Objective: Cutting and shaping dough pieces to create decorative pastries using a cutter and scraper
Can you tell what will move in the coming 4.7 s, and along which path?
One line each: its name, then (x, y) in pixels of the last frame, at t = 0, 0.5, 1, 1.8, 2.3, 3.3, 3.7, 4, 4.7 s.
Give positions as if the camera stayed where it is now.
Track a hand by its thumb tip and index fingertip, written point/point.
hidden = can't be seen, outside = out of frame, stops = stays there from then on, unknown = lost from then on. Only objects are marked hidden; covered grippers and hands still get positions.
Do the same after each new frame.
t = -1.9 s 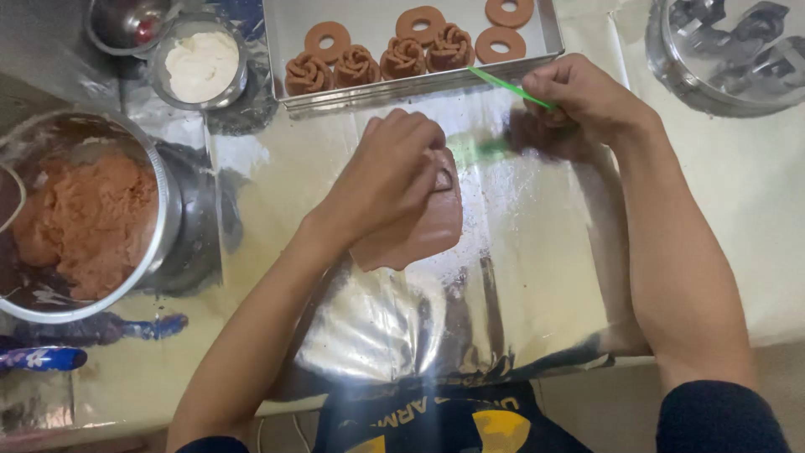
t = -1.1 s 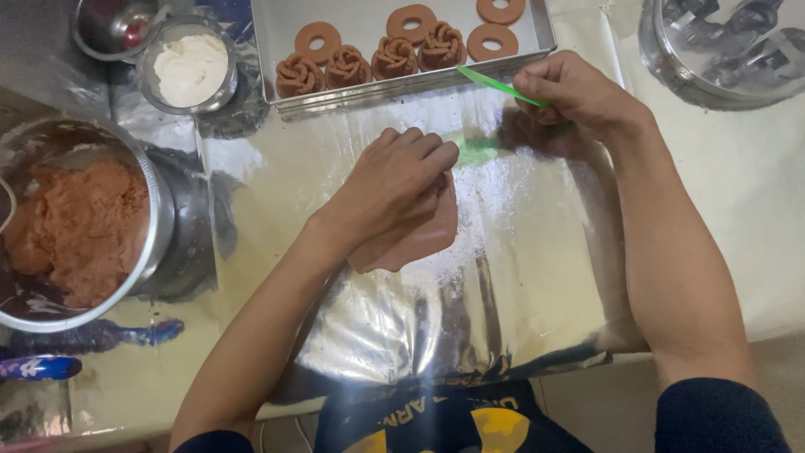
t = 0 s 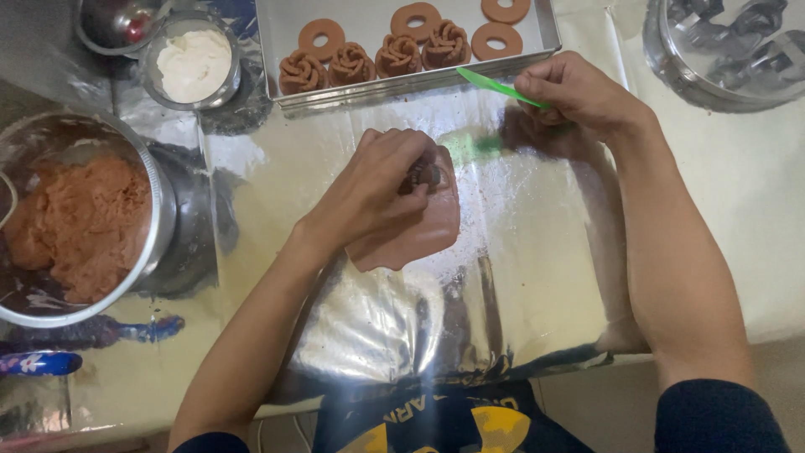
green plastic scraper: (501, 87) (500, 87) (501, 86) (478, 109) (388, 207) (395, 209) (396, 163) (455, 65) (452, 73)
small half-round metal cutter: (425, 177) (383, 178) (357, 219) stops
left hand: (414, 187)/(422, 172) (374, 192)/(380, 163) (360, 224)/(363, 197) (341, 228)/(342, 184) (342, 139)/(335, 118) (376, 137)/(353, 93) (289, 135)/(302, 126) (351, 223)/(364, 203) (348, 220)/(363, 200)
right hand: (515, 84)/(538, 111) (514, 84)/(542, 112) (516, 82)/(544, 113) (493, 99)/(537, 119) (405, 196)/(438, 188) (400, 196)/(447, 202) (415, 155)/(459, 183) (488, 63)/(530, 101) (484, 68)/(527, 107)

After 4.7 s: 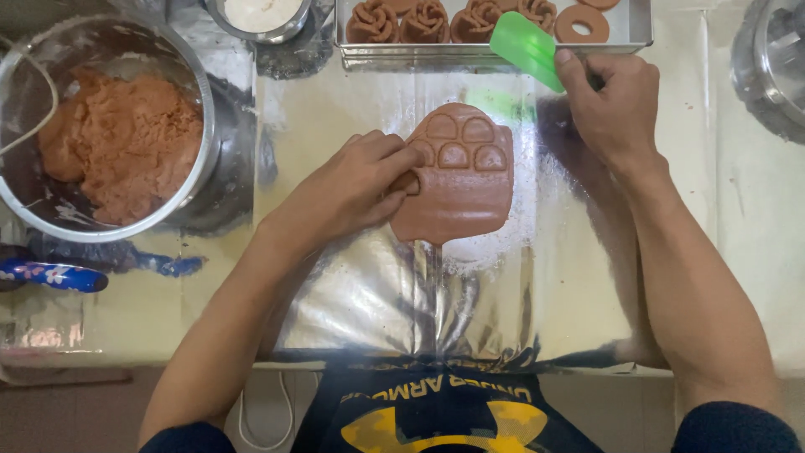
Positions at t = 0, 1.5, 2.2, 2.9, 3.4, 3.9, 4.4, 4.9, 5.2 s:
green plastic scraper: (530, 52) (527, 54) (528, 57) (489, 143) (471, 184) (473, 184) (471, 184) (535, 91) (532, 94)
small half-round metal cutter: (406, 184) (444, 184) (442, 183) (439, 182) hidden hidden hidden (449, 186) (447, 187)
left hand: (400, 187)/(420, 168) (428, 188)/(437, 178) (428, 186)/(441, 174) (400, 141)/(429, 107) (479, 125)/(493, 74) (464, 115)/(474, 59) (477, 104)/(487, 58) (441, 190)/(465, 166) (438, 187)/(451, 178)
right hand: (564, 52)/(601, 102) (562, 57)/(597, 106) (564, 57)/(603, 104) (511, 129)/(561, 151) (487, 166)/(520, 171) (484, 169)/(514, 174) (488, 165)/(523, 172) (561, 81)/(609, 123) (558, 80)/(606, 126)

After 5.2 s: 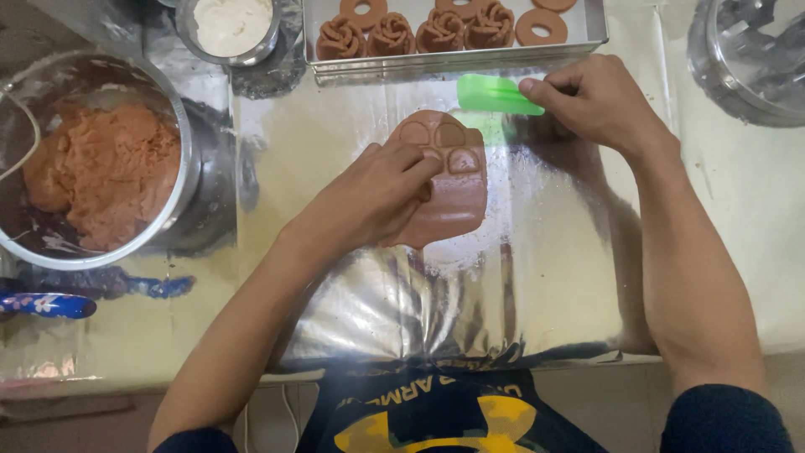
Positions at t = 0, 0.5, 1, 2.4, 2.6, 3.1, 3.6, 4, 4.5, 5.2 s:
green plastic scraper: (499, 96) (497, 98) (495, 100) (499, 122) (479, 170) (488, 187) (488, 188) (488, 189) (522, 87) (512, 84)
small half-round metal cutter: (423, 190) (422, 192) (414, 188) (455, 189) hidden hidden hidden hidden (461, 191) (462, 189)
left hand: (415, 191)/(426, 181) (409, 195)/(428, 179) (401, 191)/(404, 179) (397, 131)/(419, 116) (408, 122)/(434, 104) (489, 124)/(503, 90) (498, 121)/(502, 65) (503, 117)/(505, 48) (463, 149)/(465, 148) (447, 190)/(459, 181)
right hand: (523, 81)/(572, 121) (520, 86)/(578, 108) (518, 87)/(578, 104) (520, 107)/(586, 119) (499, 156)/(553, 166) (492, 171)/(540, 174) (487, 172)/(548, 164) (490, 171)/(549, 161) (542, 82)/(599, 108) (531, 79)/(573, 122)

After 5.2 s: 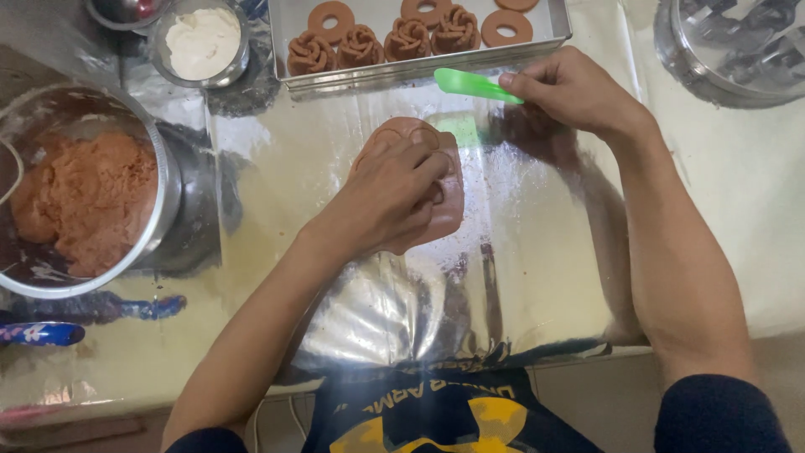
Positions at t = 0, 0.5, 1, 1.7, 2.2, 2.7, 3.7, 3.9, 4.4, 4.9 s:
green plastic scraper: (478, 86) (478, 89) (477, 91) (476, 92) (455, 120) (422, 183) (398, 199) (401, 199) (393, 225) (401, 227)
small half-round metal cutter: (434, 193) (434, 194) (429, 197) (417, 186) (352, 233) (349, 235) (358, 231) (358, 231) hidden hidden
left hand: (422, 194)/(432, 185) (424, 191)/(435, 180) (418, 203)/(432, 187) (432, 195)/(421, 180) (367, 235)/(368, 203) (360, 239)/(369, 202) (325, 201)/(334, 186) (315, 198)/(330, 186) (361, 156)/(369, 124) (386, 149)/(385, 112)
right hand: (497, 80)/(541, 119) (498, 81)/(547, 114) (495, 84)/(544, 121) (496, 84)/(543, 123) (475, 106)/(536, 116) (441, 167)/(503, 167) (415, 185)/(454, 197) (419, 185)/(458, 195) (416, 211)/(444, 213) (417, 215)/(450, 222)

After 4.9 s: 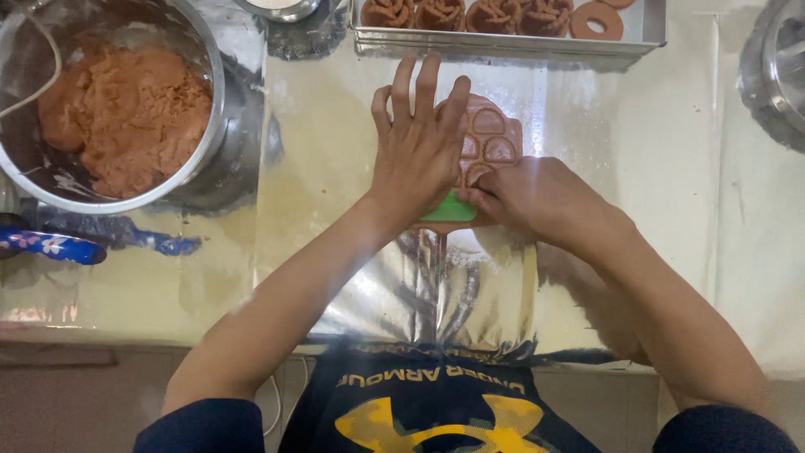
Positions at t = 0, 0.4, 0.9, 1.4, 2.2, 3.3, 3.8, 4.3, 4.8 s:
green plastic scraper: (447, 206) (447, 205) (448, 202) (504, 119) (504, 120) (508, 116) (506, 119) (511, 142) (484, 203)
small half-round metal cutter: hidden hidden hidden (414, 200) (417, 200) (446, 206) (455, 203) (452, 201) hidden
left hand: (452, 122)/(463, 82) (445, 124)/(452, 72) (450, 112)/(454, 75) (404, 205)/(421, 186) (413, 208)/(420, 195) (453, 198)/(468, 181) (459, 198)/(475, 184) (420, 184)/(447, 169) (481, 139)/(500, 112)
right hand: (464, 197)/(493, 211) (464, 195)/(498, 210) (466, 191)/(504, 203) (537, 109)/(596, 140) (536, 109)/(595, 138) (542, 107)/(600, 140) (541, 108)/(596, 142) (543, 130)/(606, 146) (501, 192)/(540, 200)

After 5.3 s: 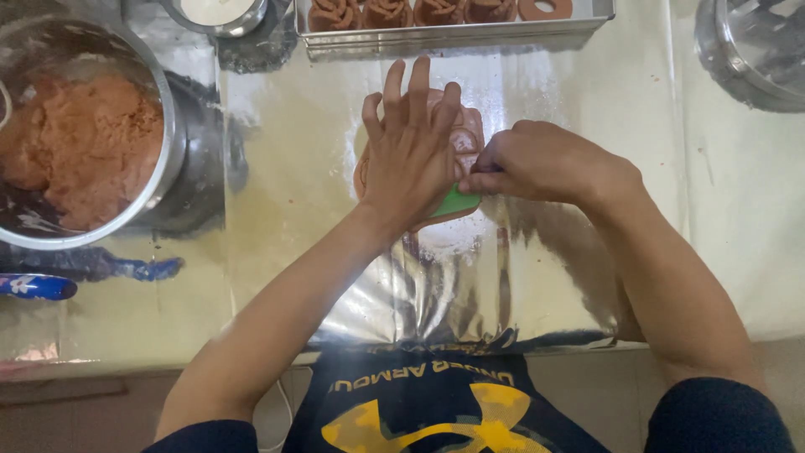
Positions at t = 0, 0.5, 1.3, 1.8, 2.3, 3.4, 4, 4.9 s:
green plastic scraper: (454, 200) (452, 200) (492, 87) (487, 93) (487, 92) (499, 86) (497, 141) (493, 196)
small half-round metal cutter: hidden hidden (417, 201) (418, 202) (412, 203) (458, 200) (459, 197) hidden
left hand: (440, 139)/(453, 90) (444, 133)/(450, 81) (414, 212)/(423, 194) (414, 202)/(416, 201) (408, 196)/(408, 200) (456, 195)/(467, 188) (423, 143)/(438, 128) (500, 131)/(505, 84)
right hand: (464, 188)/(496, 193) (461, 189)/(494, 197) (521, 77)/(588, 94) (516, 83)/(583, 100) (518, 82)/(585, 94) (529, 77)/(602, 90) (526, 126)/(591, 138) (506, 181)/(542, 185)

